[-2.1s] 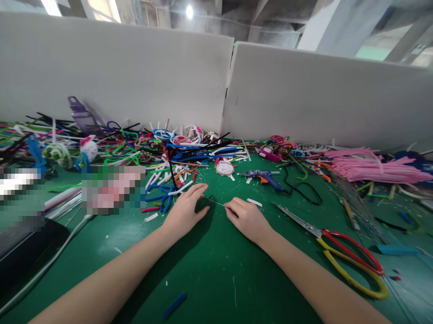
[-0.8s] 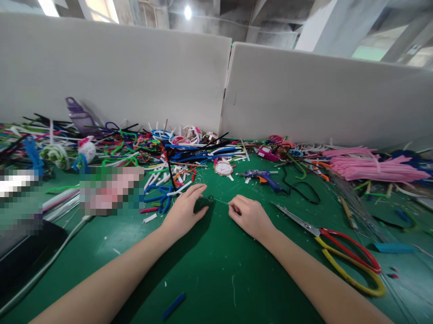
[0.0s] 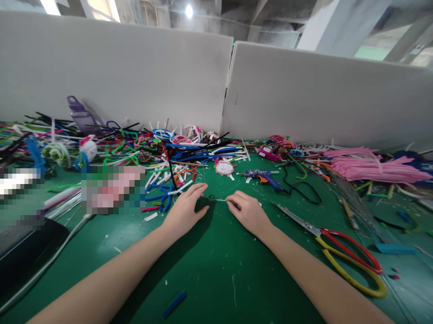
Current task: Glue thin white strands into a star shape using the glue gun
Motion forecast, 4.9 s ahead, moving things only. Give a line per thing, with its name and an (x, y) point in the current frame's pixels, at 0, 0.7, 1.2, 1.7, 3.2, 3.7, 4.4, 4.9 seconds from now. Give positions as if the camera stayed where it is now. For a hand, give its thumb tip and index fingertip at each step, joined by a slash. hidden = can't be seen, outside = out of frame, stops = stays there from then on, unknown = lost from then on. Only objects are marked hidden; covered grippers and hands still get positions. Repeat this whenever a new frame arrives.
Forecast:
thin white strand: (219, 200) (224, 199) (222, 201) (220, 199) (217, 195) (220, 188) (223, 196) (221, 199)
right hand: (231, 202)/(226, 204) (235, 203)/(232, 204) (232, 203)/(229, 204) (230, 201)/(226, 202) (228, 197)/(222, 196) (233, 193)/(228, 192) (235, 197)/(232, 199) (232, 201)/(228, 203)

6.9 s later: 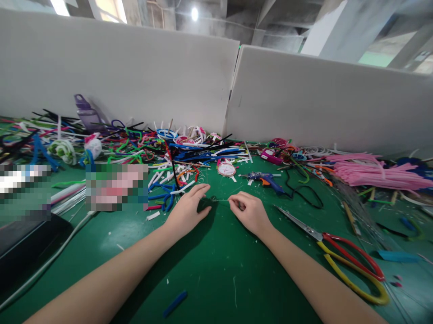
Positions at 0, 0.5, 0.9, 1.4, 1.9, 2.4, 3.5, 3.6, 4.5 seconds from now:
thin white strand: (222, 200) (221, 199) (220, 198) (220, 195) (224, 190) (223, 199) (221, 197) (221, 196) (226, 192)
right hand: (232, 202)/(228, 204) (231, 201)/(226, 202) (230, 199)/(225, 200) (231, 197)/(224, 196) (237, 193)/(233, 193) (233, 198)/(229, 199) (231, 196)/(226, 197) (231, 196)/(225, 196) (237, 192)/(235, 194)

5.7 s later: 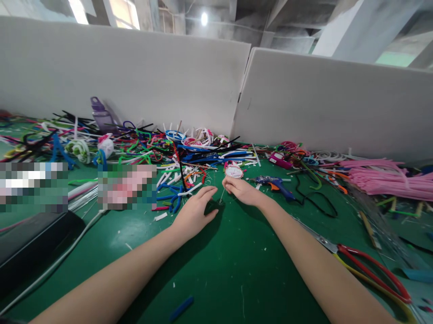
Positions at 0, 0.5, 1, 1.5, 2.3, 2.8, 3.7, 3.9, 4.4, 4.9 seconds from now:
thin white strand: (223, 194) (222, 194) (221, 193) (222, 193) (225, 197) (228, 198) (231, 207) stops
right hand: (228, 187)/(225, 189) (226, 186)/(223, 189) (224, 184)/(222, 188) (227, 185)/(224, 188) (233, 188)/(231, 192) (236, 190)/(234, 194) (243, 208)/(241, 212) (243, 209)/(240, 213) (243, 210)/(239, 213) (242, 211)/(236, 213)

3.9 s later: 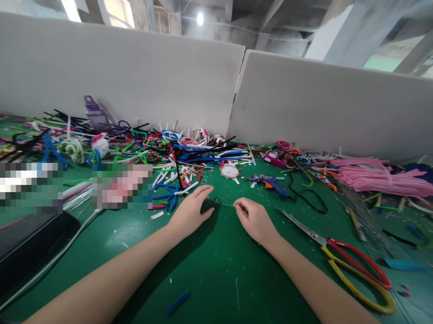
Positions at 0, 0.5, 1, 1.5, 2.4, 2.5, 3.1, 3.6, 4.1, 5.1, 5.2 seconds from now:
thin white strand: (227, 205) (227, 206) (225, 207) (225, 208) (227, 209) (226, 210) (221, 212) (224, 212) (233, 202) (234, 198) (234, 198)
right hand: (238, 206)/(235, 210) (238, 207)/(234, 210) (237, 207)/(231, 210) (238, 207)/(233, 211) (240, 209)/(237, 211) (239, 210)/(235, 212) (230, 212)/(234, 217) (233, 213)/(238, 219) (243, 204)/(244, 210) (241, 207)/(235, 201) (241, 207)/(234, 201)

